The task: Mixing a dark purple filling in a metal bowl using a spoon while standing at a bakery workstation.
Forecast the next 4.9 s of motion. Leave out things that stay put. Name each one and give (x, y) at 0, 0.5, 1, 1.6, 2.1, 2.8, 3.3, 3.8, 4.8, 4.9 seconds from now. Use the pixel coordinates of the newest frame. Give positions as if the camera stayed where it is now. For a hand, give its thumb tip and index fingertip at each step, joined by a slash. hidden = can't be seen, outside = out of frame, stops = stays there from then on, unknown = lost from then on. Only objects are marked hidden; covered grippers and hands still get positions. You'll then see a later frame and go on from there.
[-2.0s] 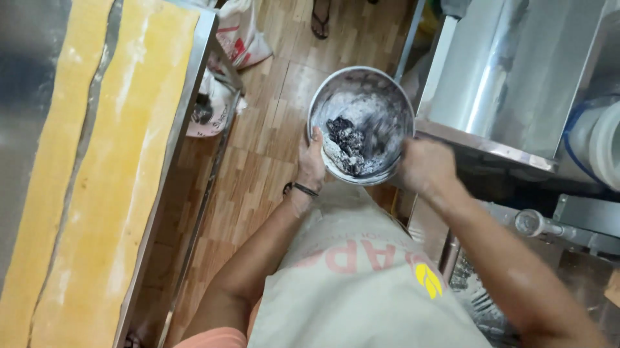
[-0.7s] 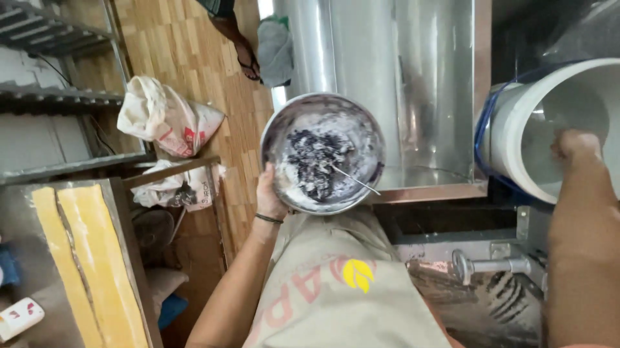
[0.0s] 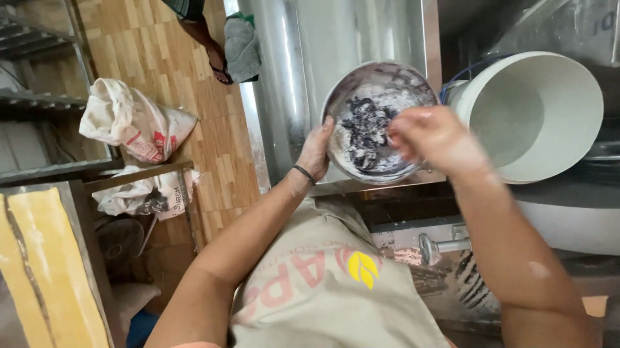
metal bowl of purple filling: (380, 122) (375, 126) (363, 130) (348, 130) (355, 134) (345, 135) (321, 127) (250, 149) (155, 337) outside
metal spoon: (351, 156) (351, 156) (351, 156) (351, 156) (351, 156) (351, 156) (351, 156) (351, 156) (142, 347) outside
left hand: (337, 114)/(342, 115) (329, 120)/(337, 118) (315, 129)/(330, 128) (297, 134)/(311, 130) (309, 135)/(320, 128) (296, 140)/(312, 135) (278, 134)/(291, 131) (214, 175)/(227, 163) outside outside
right hand: (399, 123)/(396, 127) (373, 138)/(357, 138) (373, 153)/(344, 133) (502, 123)/(501, 137) (551, 98)/(537, 105) (364, 107)/(345, 105) (330, 133)/(314, 133) (505, 94)/(514, 73) (175, 293)/(182, 286) (166, 290)/(173, 284)

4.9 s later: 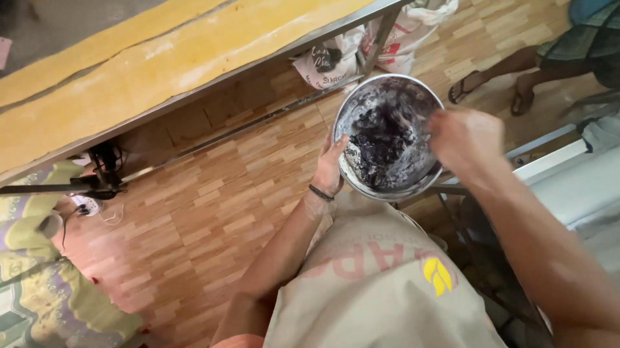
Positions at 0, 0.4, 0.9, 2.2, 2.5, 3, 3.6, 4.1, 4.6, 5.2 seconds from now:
metal bowl of purple filling: (388, 137) (383, 126) (385, 126) (361, 122) (352, 114) (352, 113) (334, 111) (333, 116) (334, 128) (321, 132)
metal spoon: (415, 126) (407, 155) (417, 132) (384, 124) (375, 137) (380, 118) (363, 127) (380, 130) (349, 154) (361, 149)
left hand: (355, 130)/(344, 111) (340, 131)/(324, 120) (354, 146)/(329, 123) (325, 130)/(312, 119) (315, 126)/(302, 115) (316, 128)/(304, 118) (302, 128)/(289, 122) (301, 134)/(288, 121) (304, 145)/(292, 132) (288, 149)/(280, 137)
right hand: (438, 133)/(443, 138) (426, 155)/(433, 160) (429, 132)/(433, 135) (399, 120)/(401, 127) (398, 145)/(399, 152) (398, 123)/(400, 128) (386, 134)/(384, 132) (397, 140)/(405, 141) (353, 162)/(355, 164) (377, 157)/(382, 159)

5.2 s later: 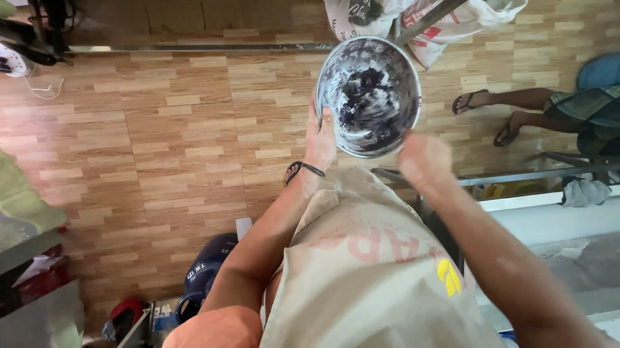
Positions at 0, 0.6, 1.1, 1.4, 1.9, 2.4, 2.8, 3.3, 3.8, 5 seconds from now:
metal bowl of purple filling: (368, 97) (381, 101) (372, 100) (380, 104) (382, 99) (354, 80) (363, 91) (366, 101) (352, 105) (306, 21)
metal spoon: (391, 130) (382, 112) (377, 117) (403, 96) (390, 94) (375, 104) (390, 89) (377, 94) (351, 109) (330, 40)
left hand: (326, 101)/(317, 83) (333, 99)/(326, 85) (329, 96)/(320, 79) (340, 111)/(329, 95) (334, 106)/(324, 92) (316, 99)/(299, 85) (336, 133)/(316, 96) (334, 141)/(318, 101) (320, 136)/(302, 100) (296, 72)/(258, 38)
right hand: (407, 146)/(407, 149) (398, 133)/(393, 134) (392, 135)/(391, 135) (422, 111)/(420, 117) (408, 111)/(407, 117) (397, 117)/(398, 116) (409, 103)/(408, 113) (397, 105)/(396, 113) (369, 121)/(371, 118) (353, 58)/(351, 50)

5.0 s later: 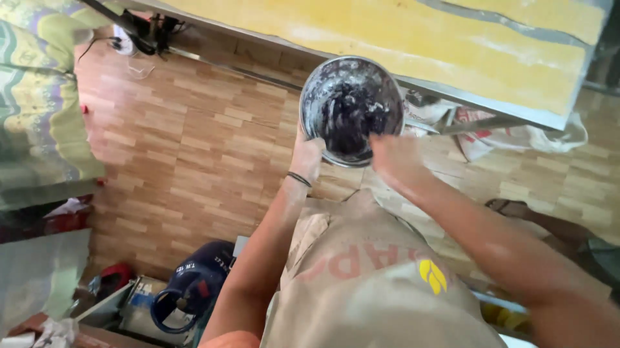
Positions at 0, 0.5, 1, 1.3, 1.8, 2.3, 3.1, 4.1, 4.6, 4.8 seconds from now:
metal bowl of purple filling: (352, 110) (320, 80) (277, 62) (285, 61) (272, 45) (219, 17) (223, 17) (225, 14) (221, 17) (234, 24)
metal spoon: (366, 131) (346, 75) (291, 65) (296, 34) (300, 78) (276, 43) (255, 48) (281, 48) (242, 47) (257, 39)
left hand: (328, 147)/(307, 110) (293, 113)/(270, 73) (254, 100)/(236, 63) (260, 101)/(240, 62) (256, 84)/(232, 58) (201, 57)/(184, 18) (183, 32)/(183, 24) (189, 31)/(182, 20) (181, 28)/(181, 18) (199, 43)/(192, 30)
right hand: (381, 154)/(382, 146) (355, 81)/(359, 88) (304, 92)/(306, 89) (316, 46)/(315, 42) (314, 89)/(316, 92) (287, 59)/(292, 58) (262, 58)/(269, 61) (290, 52)/(293, 55) (245, 57)/(256, 65) (263, 56)/(273, 59)

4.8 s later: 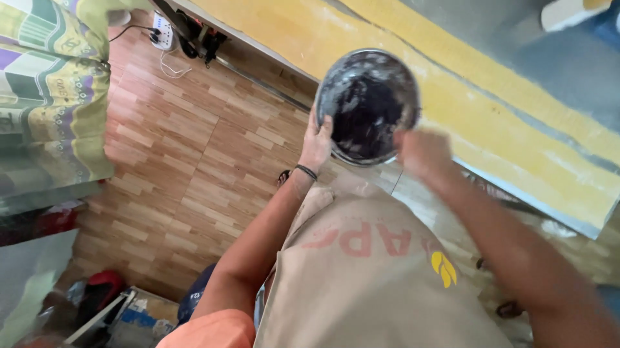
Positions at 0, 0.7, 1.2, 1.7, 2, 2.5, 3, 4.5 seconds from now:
metal bowl of purple filling: (367, 106) (382, 117) (377, 109) (387, 114) (392, 110) (386, 108) (378, 104) (384, 110)
metal spoon: (393, 131) (407, 103) (424, 111) (409, 110) (433, 97) (403, 129) (388, 150) (431, 111)
left hand: (327, 115)/(318, 97) (340, 126)/(332, 105) (340, 111)/(331, 98) (350, 102)/(344, 91) (350, 94)/(348, 88) (350, 93)/(346, 87) (346, 102)/(335, 92) (340, 115)/(335, 102)
right hand: (400, 151)/(402, 152) (418, 126)/(418, 126) (432, 122)/(433, 127) (419, 129)/(416, 129) (439, 123)/(434, 123) (417, 144)/(412, 144) (394, 169)/(389, 163) (438, 124)/(438, 126)

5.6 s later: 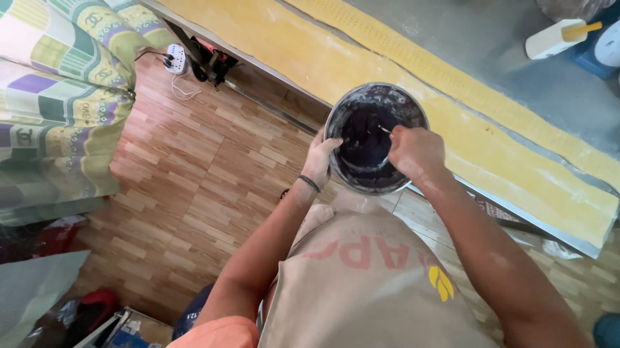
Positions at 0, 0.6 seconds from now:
metal bowl of purple filling: (377, 138) (365, 134)
metal spoon: (385, 130) (395, 121)
left hand: (347, 139)/(337, 119) (327, 140)/(322, 103)

